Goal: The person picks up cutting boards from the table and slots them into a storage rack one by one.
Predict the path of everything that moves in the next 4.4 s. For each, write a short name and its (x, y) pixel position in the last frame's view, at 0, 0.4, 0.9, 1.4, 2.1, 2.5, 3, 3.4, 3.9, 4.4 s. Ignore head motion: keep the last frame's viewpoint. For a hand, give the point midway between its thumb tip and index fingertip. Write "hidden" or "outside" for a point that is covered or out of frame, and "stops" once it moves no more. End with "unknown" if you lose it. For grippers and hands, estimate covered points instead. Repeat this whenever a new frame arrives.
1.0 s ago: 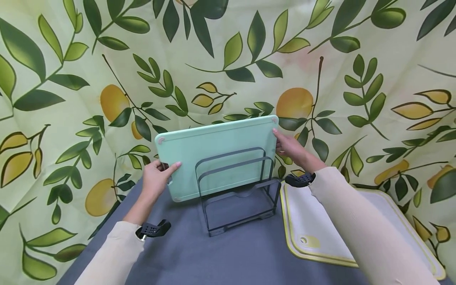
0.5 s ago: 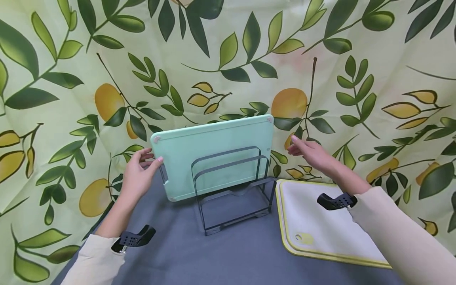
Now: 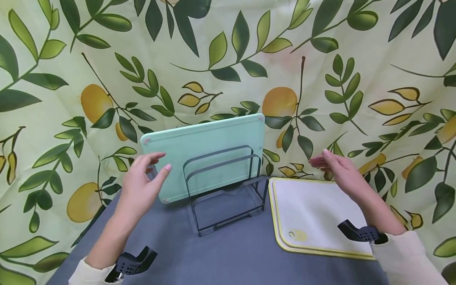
left hand: (169, 160) (207, 175) (231, 186) (252, 196) (280, 208) (284, 211) (290, 213) (293, 215) (296, 217) (298, 217)
right hand: (321, 157) (349, 182) (374, 198) (383, 203) (390, 213) (396, 218) (395, 221) (401, 224) stops

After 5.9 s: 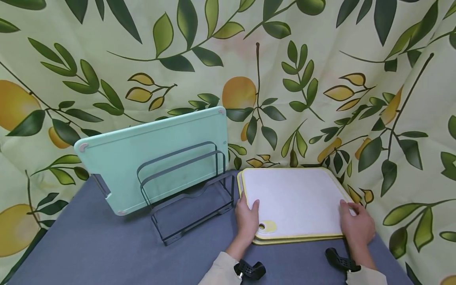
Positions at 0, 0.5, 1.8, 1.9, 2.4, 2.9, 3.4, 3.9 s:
left hand: (253, 197) (252, 197) (253, 194) (253, 194) (251, 194) (250, 194) (250, 192) (248, 188)
right hand: (355, 205) (358, 202) (355, 201) (356, 201) (356, 202) (360, 203) (362, 203) (365, 199)

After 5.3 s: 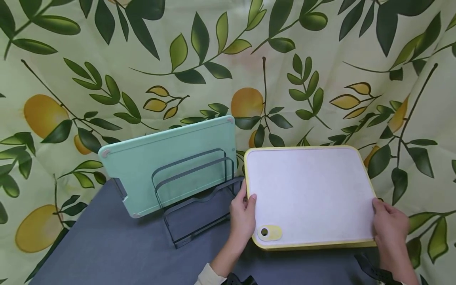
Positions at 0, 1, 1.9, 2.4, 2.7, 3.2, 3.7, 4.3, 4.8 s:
white cutting board with yellow rim: (309, 196) (289, 186) (261, 186) (240, 175) (226, 167) (214, 155) (207, 144) (199, 132) (192, 122)
left hand: (252, 188) (230, 182) (198, 180) (173, 172) (160, 166) (147, 155) (138, 146) (131, 134) (122, 128)
right hand: (383, 200) (359, 189) (330, 184) (308, 169) (296, 160) (285, 147) (278, 137) (271, 128) (267, 120)

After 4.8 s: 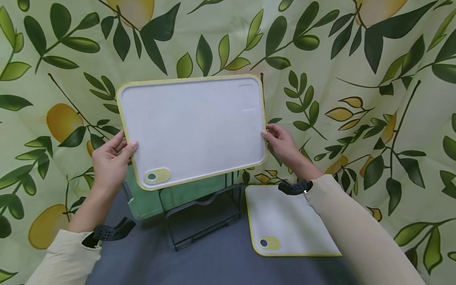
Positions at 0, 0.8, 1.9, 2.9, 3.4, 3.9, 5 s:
white cutting board with yellow rim: (195, 130) (188, 128) (183, 131) (182, 142) (182, 147) (182, 152) (182, 160)
left hand: (132, 134) (127, 135) (123, 138) (122, 150) (124, 156) (125, 162) (128, 171)
right hand: (264, 129) (259, 127) (251, 131) (246, 140) (245, 143) (244, 146) (242, 152)

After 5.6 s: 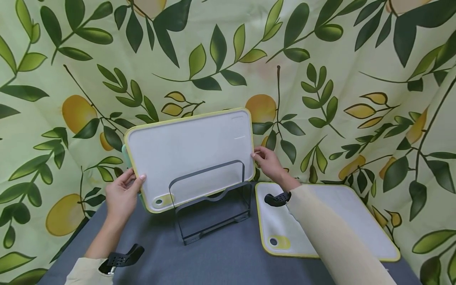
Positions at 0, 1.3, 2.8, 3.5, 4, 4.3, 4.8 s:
white cutting board with yellow rim: (193, 159) (195, 171) stops
left hand: (140, 171) (145, 187) (137, 192) (198, 200) (241, 207) (257, 211) (264, 218)
right hand: (254, 154) (254, 167) (304, 183) (350, 204) (370, 217) (374, 223) (379, 227)

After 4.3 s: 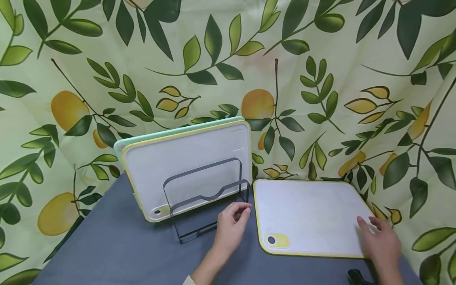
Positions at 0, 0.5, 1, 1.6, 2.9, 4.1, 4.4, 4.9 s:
left hand: (254, 210) (262, 216) (264, 219) (265, 213) (265, 211) stops
right hand: (373, 221) (379, 225) (385, 227) (387, 227) (388, 230) (392, 230) (395, 230) (397, 230)

